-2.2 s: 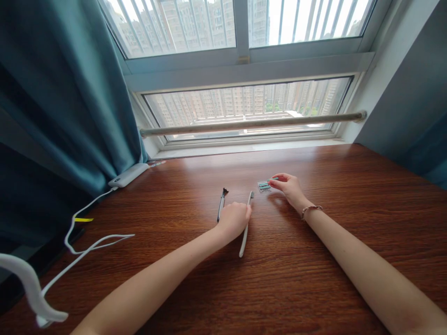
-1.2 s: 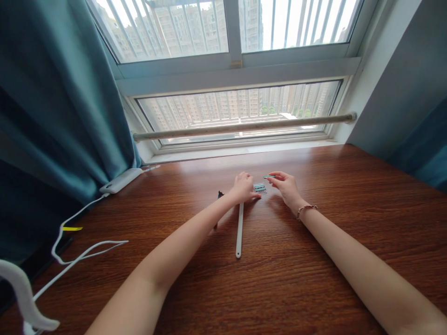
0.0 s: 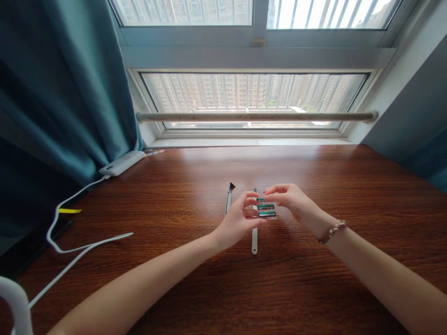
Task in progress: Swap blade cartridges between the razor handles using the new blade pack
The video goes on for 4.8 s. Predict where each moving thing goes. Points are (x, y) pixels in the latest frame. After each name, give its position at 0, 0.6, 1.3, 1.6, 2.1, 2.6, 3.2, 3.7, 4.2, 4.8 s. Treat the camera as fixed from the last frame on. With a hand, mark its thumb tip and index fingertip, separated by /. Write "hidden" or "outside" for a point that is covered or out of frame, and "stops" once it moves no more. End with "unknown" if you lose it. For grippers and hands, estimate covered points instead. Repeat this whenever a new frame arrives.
clear plastic blade pack: (266, 209) (266, 210) (258, 201) (258, 202) (271, 191) (288, 191) (290, 186) stops
green and black blade cartridge: (262, 199) (264, 200) (258, 194) (258, 194) hidden hidden hidden hidden (289, 182) (289, 182)
green and black blade cartridge: (267, 214) (267, 214) (260, 207) (260, 206) (269, 184) (282, 181) (286, 178) (288, 177) (256, 197) (248, 192)
left hand: (268, 222)/(261, 200) (267, 221)/(261, 200) (263, 215)/(255, 194) (263, 215)/(255, 195) (263, 214)/(257, 192) (264, 215)/(261, 207) (264, 214)/(261, 208) (263, 214)/(261, 209) (261, 214)/(254, 192) (253, 203)/(248, 184)
right hand: (265, 198)/(265, 197) (265, 198)/(263, 198) (263, 206)/(261, 207) (263, 207)/(267, 207) (271, 188)/(272, 188) (282, 183)/(284, 184) (288, 180)/(290, 181) (289, 179)/(291, 180) (259, 200)/(257, 201) (252, 219)/(260, 222)

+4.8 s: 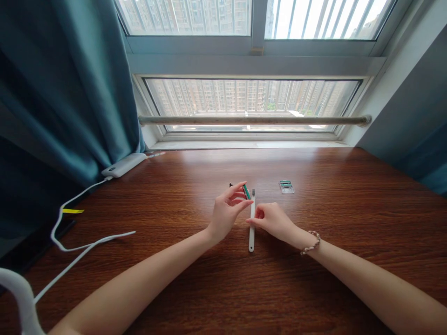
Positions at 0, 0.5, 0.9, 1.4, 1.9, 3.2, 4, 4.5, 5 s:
white toothbrush: (252, 221) (276, 196) (283, 207) (281, 213) (281, 217) (282, 212) (284, 208) stops
green and black blade cartridge: (247, 192) (252, 198) (254, 201) (255, 203) (260, 208) (262, 214) (258, 207) (260, 209) (261, 211)
left hand: (251, 201)/(247, 183) (257, 210)/(253, 189) (259, 212)/(257, 192) (261, 216)/(260, 196) (263, 220)/(265, 200) (266, 226)/(263, 209) (261, 219)/(260, 202) (262, 222)/(262, 203) (263, 223)/(263, 205)
right hand: (250, 218)/(258, 221) (277, 209)/(275, 213) (290, 215)/(282, 210) (289, 220)/(281, 216) (289, 223)/(280, 219) (290, 219)/(283, 215) stops

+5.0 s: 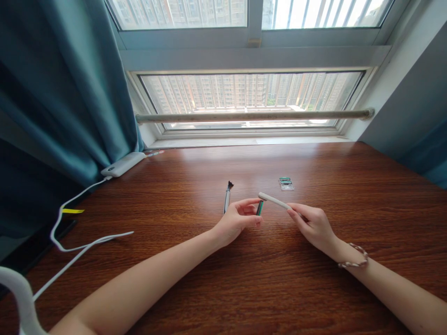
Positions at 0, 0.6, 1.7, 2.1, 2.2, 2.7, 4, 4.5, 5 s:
white toothbrush: (284, 205) (280, 211) stops

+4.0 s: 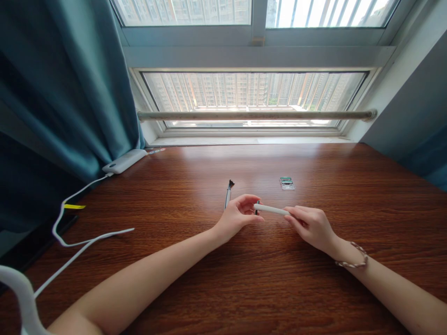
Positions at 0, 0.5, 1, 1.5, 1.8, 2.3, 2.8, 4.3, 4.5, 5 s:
left hand: (264, 222)/(259, 202) (264, 222)/(259, 202) (263, 218)/(258, 200) (262, 215)/(261, 201) (262, 211)/(261, 198) (260, 209)/(259, 204) (262, 213)/(263, 208) (260, 214)/(256, 191) (261, 215)/(256, 194) (262, 216)/(257, 199)

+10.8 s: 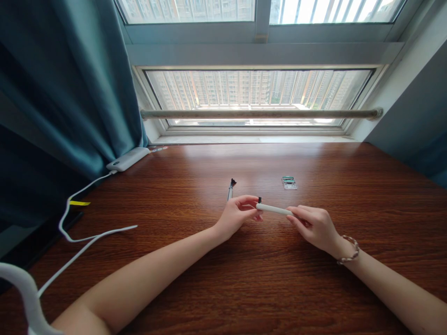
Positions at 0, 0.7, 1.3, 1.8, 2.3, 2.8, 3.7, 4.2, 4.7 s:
left hand: (262, 211)/(260, 202) (263, 210)/(263, 206) (262, 209)/(263, 204) (260, 210)/(253, 189) (260, 210)/(253, 193) (263, 217)/(260, 201) (263, 214)/(260, 197) (263, 213)/(263, 197) (262, 212)/(262, 204)

